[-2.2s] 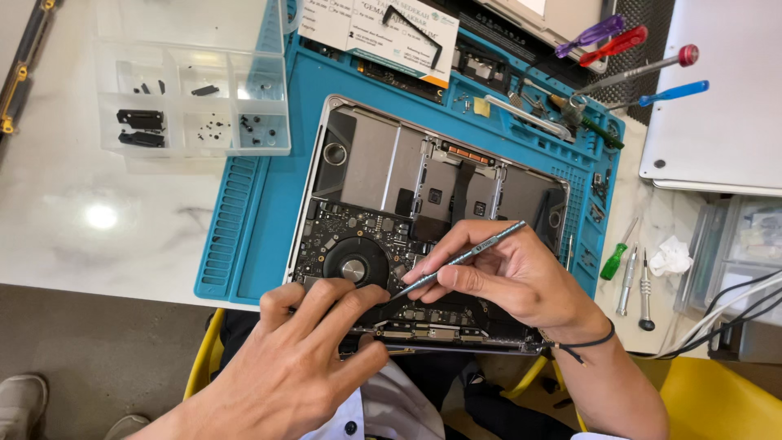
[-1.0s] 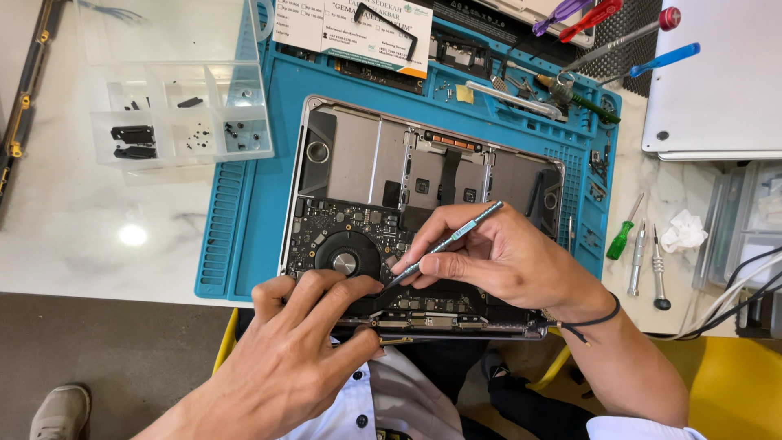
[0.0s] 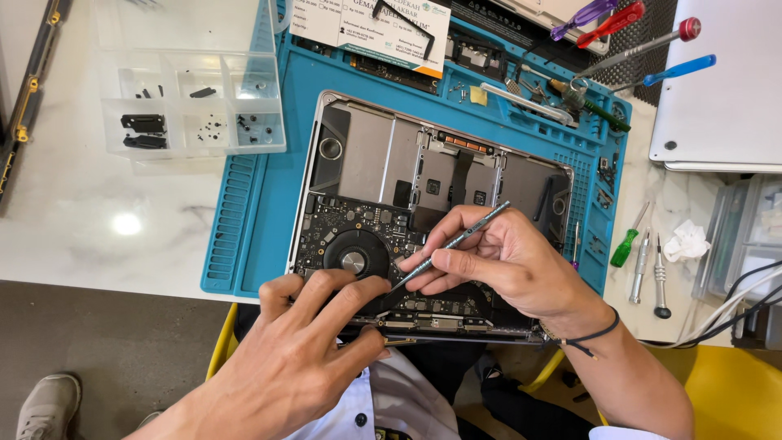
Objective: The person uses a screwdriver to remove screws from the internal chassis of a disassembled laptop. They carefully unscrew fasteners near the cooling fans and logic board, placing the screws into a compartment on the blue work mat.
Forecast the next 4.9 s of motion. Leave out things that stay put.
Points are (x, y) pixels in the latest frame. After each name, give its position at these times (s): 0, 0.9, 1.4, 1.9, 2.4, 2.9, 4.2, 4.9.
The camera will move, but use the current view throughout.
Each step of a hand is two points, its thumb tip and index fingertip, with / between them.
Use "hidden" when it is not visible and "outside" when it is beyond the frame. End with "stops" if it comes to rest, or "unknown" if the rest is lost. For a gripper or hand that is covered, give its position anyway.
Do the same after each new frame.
slim teal metal precision tool: (450, 246) (452, 248) (454, 247) (453, 246) (455, 242) (455, 244) (459, 244) (472, 248)
left hand: (369, 330)/(359, 345) (375, 346)/(378, 330) (382, 347)/(375, 333) (372, 337)/(374, 327) (340, 336)/(373, 328) (349, 333)/(371, 326) (369, 330)/(375, 327) (369, 330)/(375, 331)
right hand: (434, 260)/(428, 258) (437, 261)/(433, 259) (439, 259)/(434, 257) (438, 259)/(432, 258) (439, 252)/(433, 254) (440, 254)/(436, 252) (441, 255)/(440, 256) (453, 261)/(448, 256)

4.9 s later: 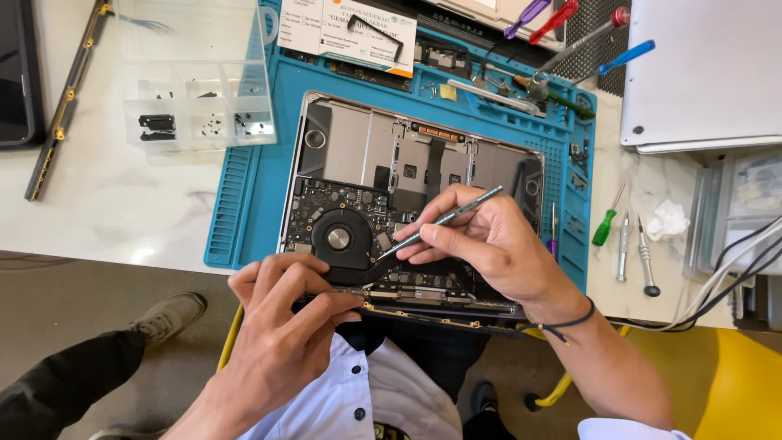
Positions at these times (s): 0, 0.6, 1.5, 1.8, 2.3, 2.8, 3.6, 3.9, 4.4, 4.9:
slim teal metal precision tool: (440, 222) (425, 227) (424, 234) (424, 234) (430, 234) (419, 227) (414, 219) (417, 218) stops
opened laptop chassis: (413, 208) (413, 213) (411, 215) (407, 212) (408, 213) (403, 207) (400, 196) stops
black antenna bar with gold fittings: (413, 318) (404, 322) (404, 325) (403, 324) (402, 319) (400, 313) (397, 299) (394, 293) (386, 285) (384, 279)
left hand: (352, 302)/(357, 302) (345, 306)/(351, 309) (347, 315)/(350, 315) (349, 312)/(352, 316) (326, 314)/(351, 314) (321, 313)/(352, 308) (314, 307)/(352, 299) (317, 300)/(353, 298) (320, 296)/(348, 291) (324, 290)/(348, 288)
right hand: (422, 234)/(420, 232) (405, 240)/(404, 242) (406, 247)/(409, 244) (406, 246)/(408, 245) (409, 247)/(413, 246) (400, 245)/(403, 241) (399, 237)/(397, 233) (403, 234)/(399, 231) (401, 232)/(394, 233) (407, 233)/(402, 233)

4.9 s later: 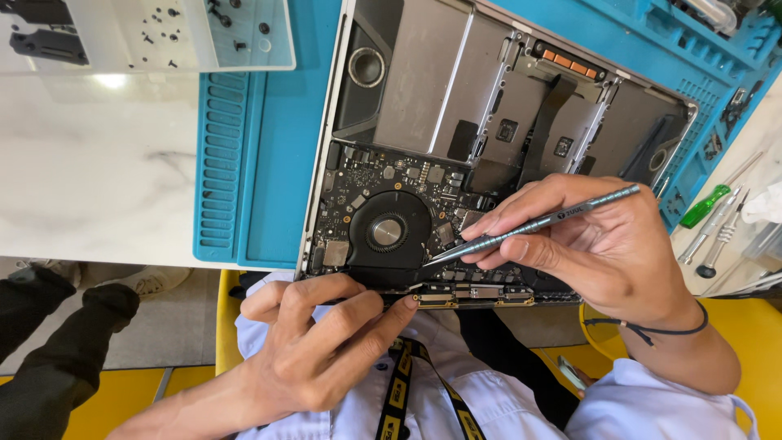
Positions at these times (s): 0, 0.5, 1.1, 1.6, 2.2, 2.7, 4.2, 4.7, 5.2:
slim teal metal precision tool: (532, 226) (529, 232) (518, 237) (517, 231) (525, 241) (633, 278) (575, 359) (554, 358) (546, 369)
opened laptop chassis: (492, 166) (494, 172) (491, 177) (496, 183) (496, 184) (501, 189) (517, 184) (511, 191) (511, 191)
black antenna bar with gold fittings: (459, 303) (457, 314) (462, 338) (468, 348) (470, 347) (474, 357) (475, 322) (491, 332) (500, 318)
left hand: (377, 312)/(404, 299) (386, 323)/(407, 309) (354, 321)/(410, 325) (383, 334)/(410, 341) (388, 326)/(414, 342) (412, 336)/(419, 337) (425, 379)/(425, 343) (469, 320)/(470, 322) (491, 328)/(484, 330)
right hand: (506, 246)/(491, 234) (503, 254)/(487, 237) (495, 258)/(495, 237) (505, 239)/(516, 226) (519, 246)/(526, 229) (607, 278)/(623, 268) (569, 323)/(567, 316) (524, 314)/(536, 306) (517, 319)/(532, 306)

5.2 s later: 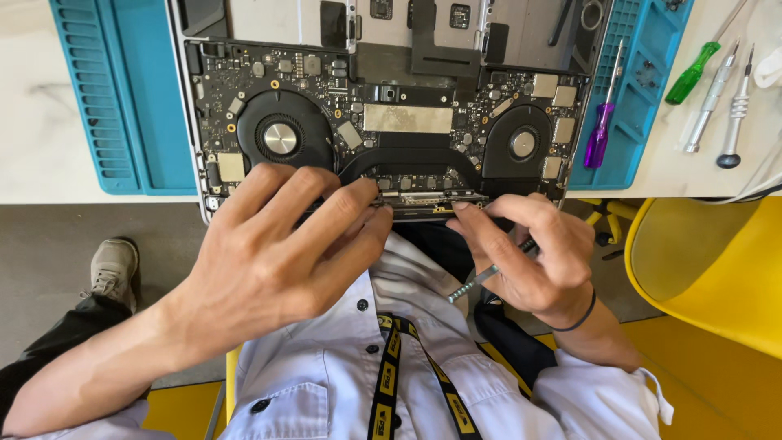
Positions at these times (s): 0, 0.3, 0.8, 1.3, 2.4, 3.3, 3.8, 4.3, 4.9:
slim teal metal precision tool: (492, 269) (494, 263) (487, 264) (485, 261) (446, 252) (435, 245) stops
left hand: (375, 203)/(376, 212) (377, 220)/(382, 209) (386, 208)/(381, 208) (396, 211)/(385, 206) (391, 241)/(402, 210) (382, 214)/(375, 227) (363, 235)/(384, 212) (375, 241)/(392, 216) (361, 256)/(392, 223)
right hand: (455, 223)/(462, 202) (462, 217)/(465, 208) (488, 216)/(471, 201) (485, 224)/(469, 205) (458, 223)/(443, 206) (440, 221)/(440, 208) (448, 225)/(439, 210) stops

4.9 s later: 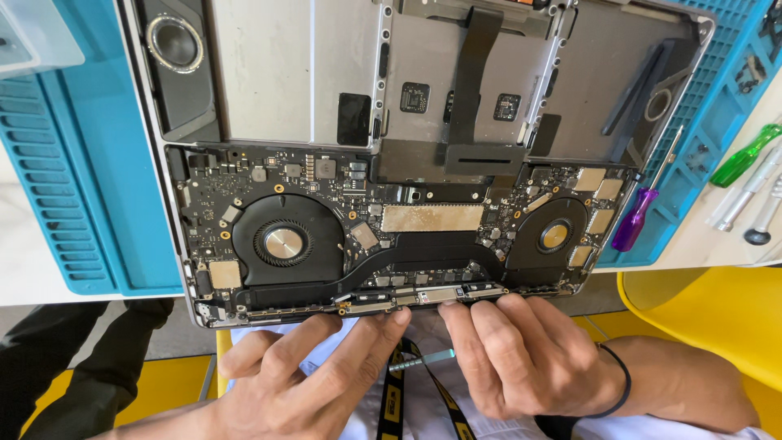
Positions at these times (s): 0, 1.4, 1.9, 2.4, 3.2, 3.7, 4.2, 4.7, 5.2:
slim teal metal precision tool: (447, 354) (458, 390) (463, 419) (466, 418) (473, 436) outside (510, 401) (502, 318) (496, 338)
left hand: (362, 362)/(398, 317) (368, 376)/(405, 320) (370, 370)/(404, 318) (375, 372)/(405, 314) (392, 387)/(412, 318) (401, 370)/(434, 314) (394, 367)/(432, 313) (385, 366)/(430, 316) (384, 362)/(430, 317)
right hand: (464, 330)/(452, 304) (448, 345)/(447, 312) (443, 361)/(443, 339) (439, 365)/(439, 337) (446, 381)/(458, 351) (510, 370)/(512, 348) (482, 316)/(487, 304) (502, 307)/(500, 302) (505, 305)/(503, 327)

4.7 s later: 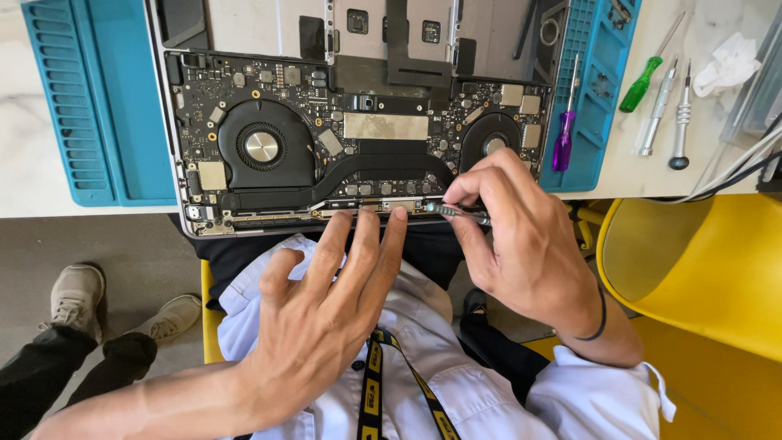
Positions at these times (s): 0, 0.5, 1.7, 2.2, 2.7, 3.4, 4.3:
slim teal metal precision tool: (462, 214) (458, 228) (437, 289) (448, 285) (449, 258) (448, 242) (475, 222)
right hand: (461, 207)/(457, 198) (461, 201)/(461, 213) (452, 221)/(435, 207) (472, 249)/(437, 210) (441, 198)/(447, 201) (435, 198)/(445, 200) (461, 193)/(451, 202)

